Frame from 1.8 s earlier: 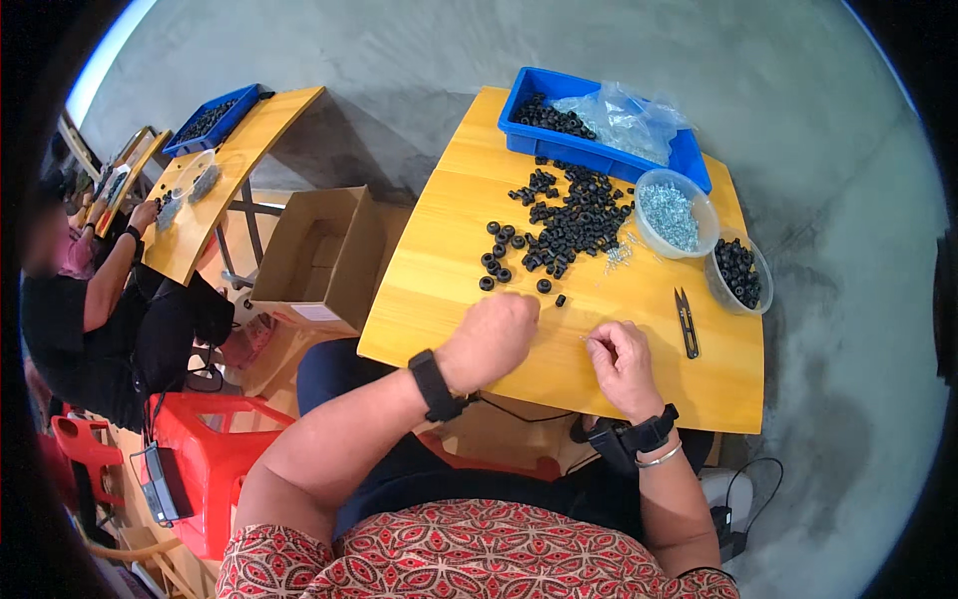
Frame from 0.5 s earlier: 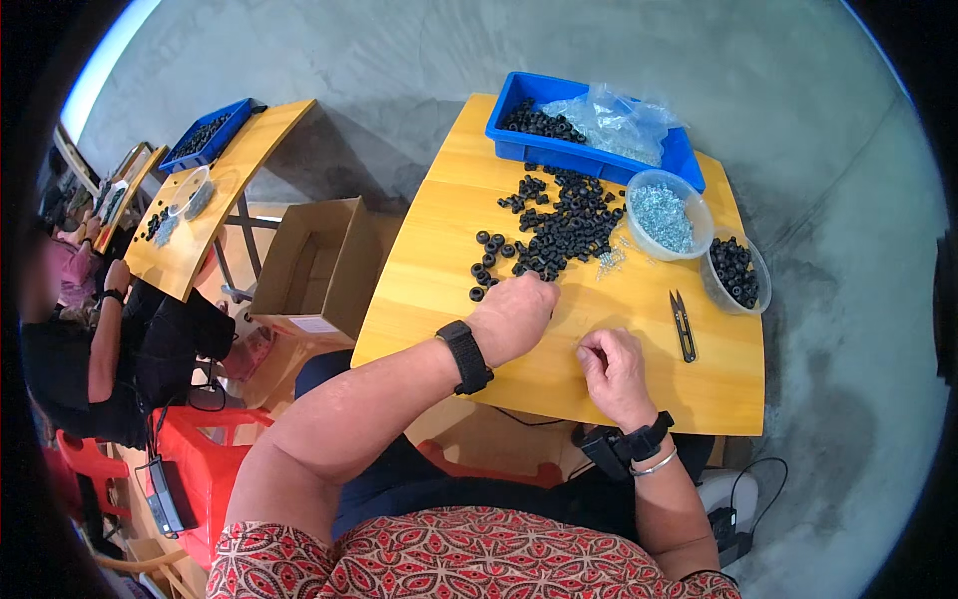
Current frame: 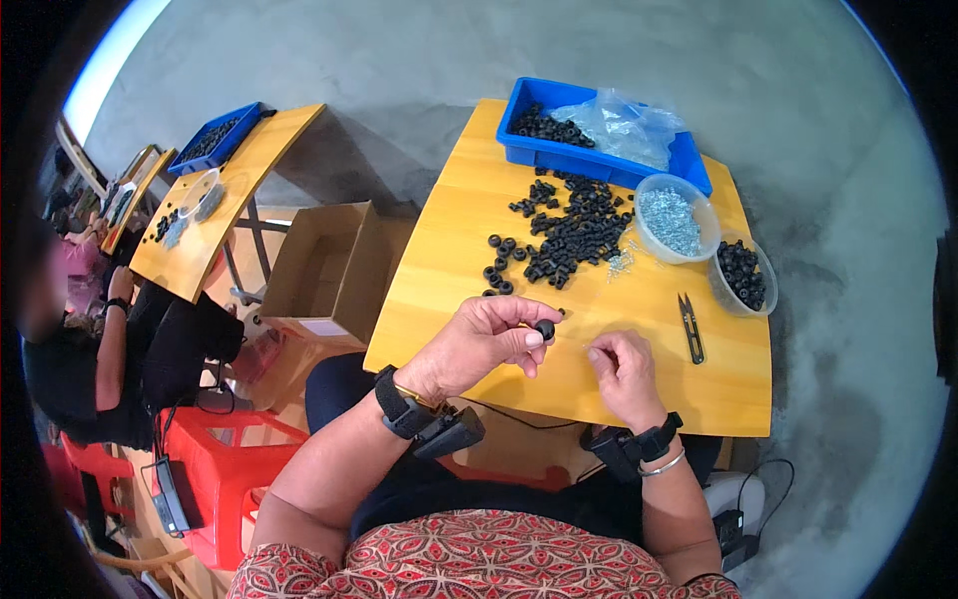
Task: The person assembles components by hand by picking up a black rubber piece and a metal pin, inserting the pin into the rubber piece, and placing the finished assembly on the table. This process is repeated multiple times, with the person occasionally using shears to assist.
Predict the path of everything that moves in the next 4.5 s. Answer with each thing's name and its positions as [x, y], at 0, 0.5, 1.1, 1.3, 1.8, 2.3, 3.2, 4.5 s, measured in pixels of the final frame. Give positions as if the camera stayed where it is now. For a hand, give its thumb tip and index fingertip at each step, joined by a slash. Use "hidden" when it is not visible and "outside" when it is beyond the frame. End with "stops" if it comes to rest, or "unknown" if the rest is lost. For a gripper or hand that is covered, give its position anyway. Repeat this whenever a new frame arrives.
black rubber ring: [545, 329] [525, 351] [522, 372] [524, 376] [540, 385] [549, 408] [508, 342] [524, 349]
small metal pin: hidden [590, 344] [565, 389] [566, 392] [556, 389] hidden hidden hidden
small black plug: [561, 311] [561, 311] [561, 311] [561, 311] [561, 311] [561, 311] [571, 312] [534, 354]
left hand: [539, 335]/[557, 320] [518, 354]/[535, 342] [505, 369]/[535, 356] [509, 376]/[540, 361] [532, 389]/[552, 371] [541, 411]/[558, 402] [499, 343]/[519, 336] [515, 352]/[534, 342]
right hand: [596, 353]/[600, 352] [596, 352]/[601, 351] [574, 399]/[584, 393] [578, 400]/[586, 396] [569, 399]/[578, 394] [555, 413]/[566, 406] [577, 320]/[580, 314] [544, 360]/[544, 351]

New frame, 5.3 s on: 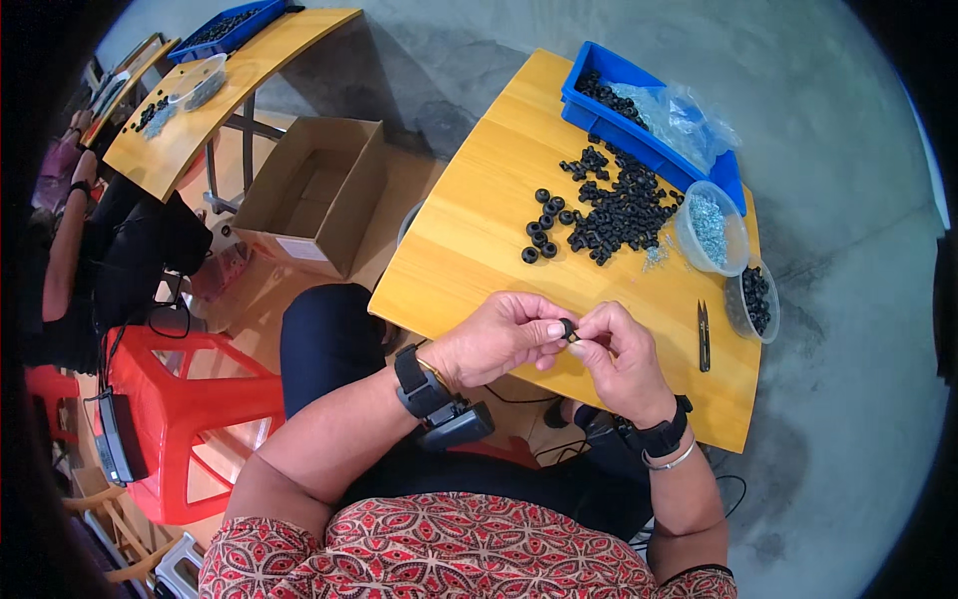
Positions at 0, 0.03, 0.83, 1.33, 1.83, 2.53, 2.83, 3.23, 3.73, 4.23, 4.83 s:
left hand: [558, 327]/[575, 324] [557, 326]/[574, 325] [567, 325]/[574, 340] [574, 333]/[581, 343] [568, 315]/[571, 338] [571, 314]/[580, 333] [569, 308]/[569, 336] [567, 307]/[568, 330] [562, 305]/[571, 324] [563, 305]/[573, 317] [559, 304]/[571, 316]
right hand: [578, 344]/[586, 337] [578, 345]/[585, 338] [574, 348]/[567, 315] [562, 350]/[561, 313] [565, 342]/[564, 310] [566, 334]/[566, 309] [568, 343]/[570, 314] [565, 340]/[574, 308] [568, 335]/[582, 338] [571, 332]/[585, 339] [572, 327]/[578, 335]

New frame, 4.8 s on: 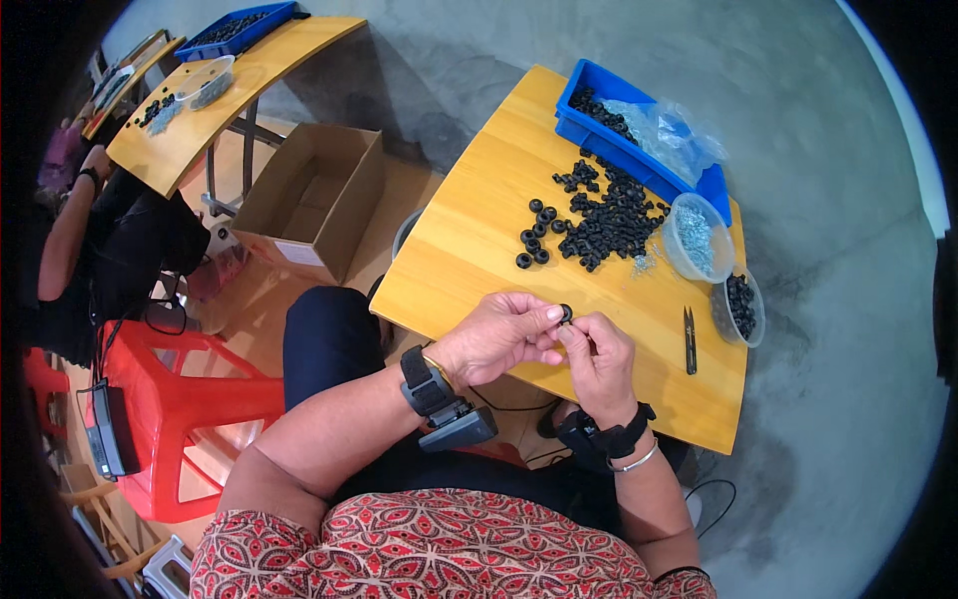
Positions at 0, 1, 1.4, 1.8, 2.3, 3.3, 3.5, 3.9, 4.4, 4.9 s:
black rubber ring: [564, 313] [562, 327] [564, 327] [566, 326] [561, 329] hidden hidden [589, 365] [592, 366] [613, 353]
left hand: [552, 307]/[562, 318] [547, 318]/[557, 332] [554, 321]/[562, 334] [555, 321]/[564, 333] [552, 326]/[563, 334] [563, 334]/[569, 344] [563, 330]/[568, 342] [613, 434]/[628, 309] [613, 431]/[629, 339] [599, 362]/[604, 369]
right hand: [564, 329]/[569, 337] [566, 340]/[569, 348] [569, 341]/[573, 348] [570, 342]/[580, 344] [564, 344]/[573, 345] [546, 354]/[553, 320] [551, 352]/[558, 322] [561, 379]/[579, 342] [569, 379]/[588, 344] [593, 362]/[605, 334]

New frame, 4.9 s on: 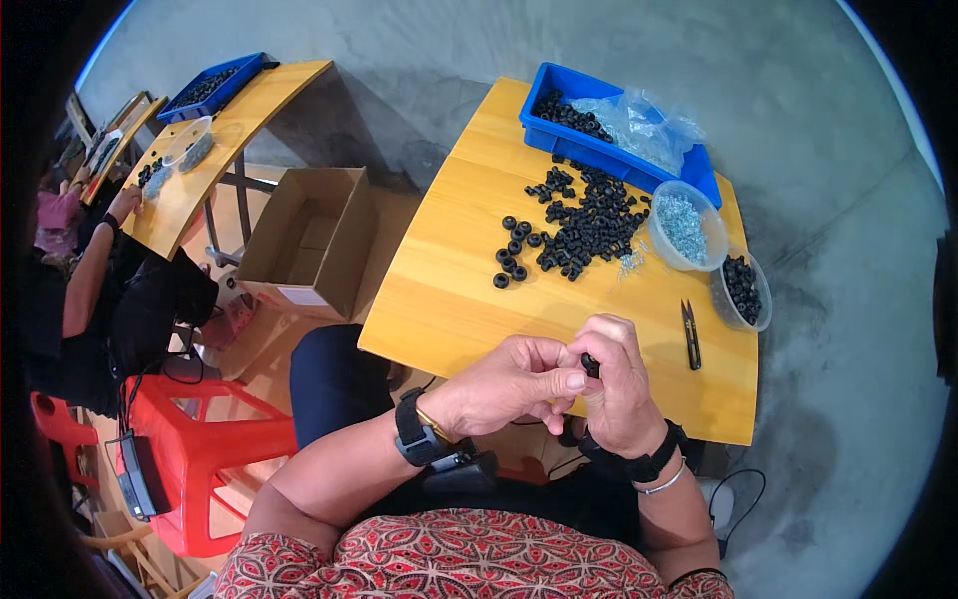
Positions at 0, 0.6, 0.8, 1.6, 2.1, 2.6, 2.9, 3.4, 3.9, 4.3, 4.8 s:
black rubber ring: [590, 364] [568, 373] [559, 361] [544, 357] [546, 360] [545, 364] [540, 358] [556, 344] [559, 357] [558, 364] [556, 367]
small black plug: hidden hidden [559, 376] hidden hidden hidden hidden [565, 352] [571, 361] [567, 371] [564, 375]
left hand: [575, 375]/[586, 381] [560, 359]/[563, 371] [551, 357]/[560, 361] [541, 364]/[544, 355] [541, 367]/[544, 357] [530, 370]/[541, 357] [531, 364]/[540, 352] [551, 346]/[557, 346] [547, 349]/[557, 359] [544, 353]/[558, 364] [547, 352]/[557, 370]
right hand: [571, 375]/[578, 346] [546, 393]/[551, 354] [546, 384]/[557, 344] [541, 367]/[560, 367] [550, 371]/[558, 370] [555, 374]/[560, 374] [551, 374]/[558, 367] [566, 358]/[575, 356] [571, 367]/[582, 366] [570, 377]/[580, 371] [565, 383]/[576, 375]

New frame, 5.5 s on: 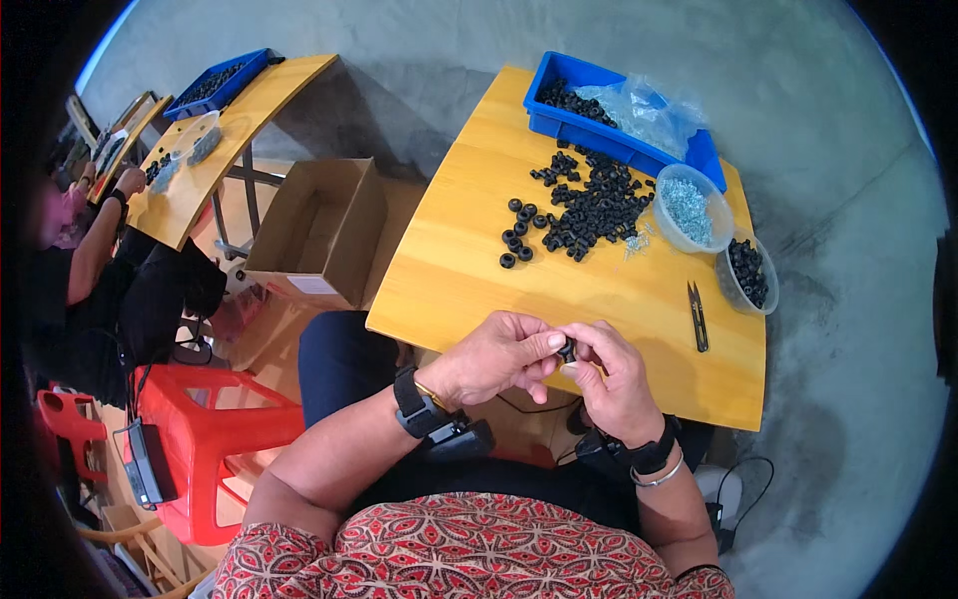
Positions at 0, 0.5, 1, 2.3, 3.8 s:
black rubber ring: [566, 347] [552, 338] [546, 340] hidden hidden
left hand: [559, 335]/[564, 355] [552, 348]/[548, 341] [542, 349]/[538, 340] [552, 343]/[548, 337] [540, 354]/[553, 321]
right hand: [573, 365]/[566, 331] [557, 356]/[555, 330] [555, 344]/[559, 340] [566, 334]/[568, 341] [560, 343]/[567, 352]

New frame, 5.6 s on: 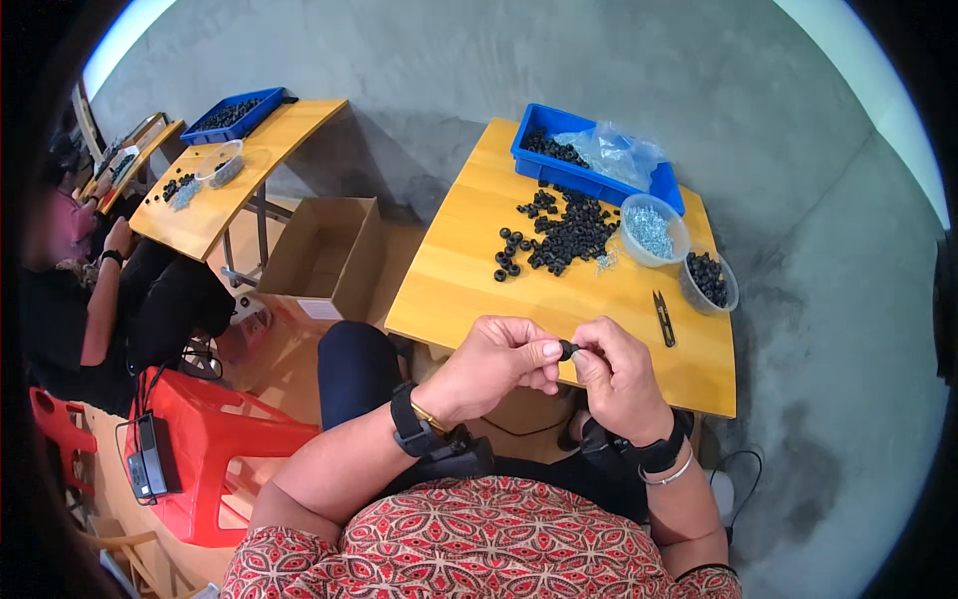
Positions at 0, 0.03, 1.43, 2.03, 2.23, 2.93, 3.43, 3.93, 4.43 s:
black rubber ring: [564, 350] [564, 354] [556, 368] hidden hidden hidden hidden hidden hidden
black rubber ring: [500, 276] [500, 276] [500, 276] [500, 276] [500, 276] [509, 304] [516, 327] [507, 322] [506, 322]
left hand: [554, 348]/[560, 355] [553, 347]/[558, 356] [540, 355]/[548, 368] [492, 307]/[503, 316] [497, 314]/[507, 320] [499, 315]/[506, 327] [507, 323]/[520, 330] [501, 320]/[516, 321] [496, 319]/[514, 318]
right hand: [579, 358]/[582, 351] [578, 358]/[582, 352] [552, 374]/[551, 354] [599, 285]/[599, 273] [544, 281]/[541, 270] [519, 300]/[516, 293] [516, 338]/[510, 320] [572, 275]/[577, 274] [575, 274]/[581, 272]

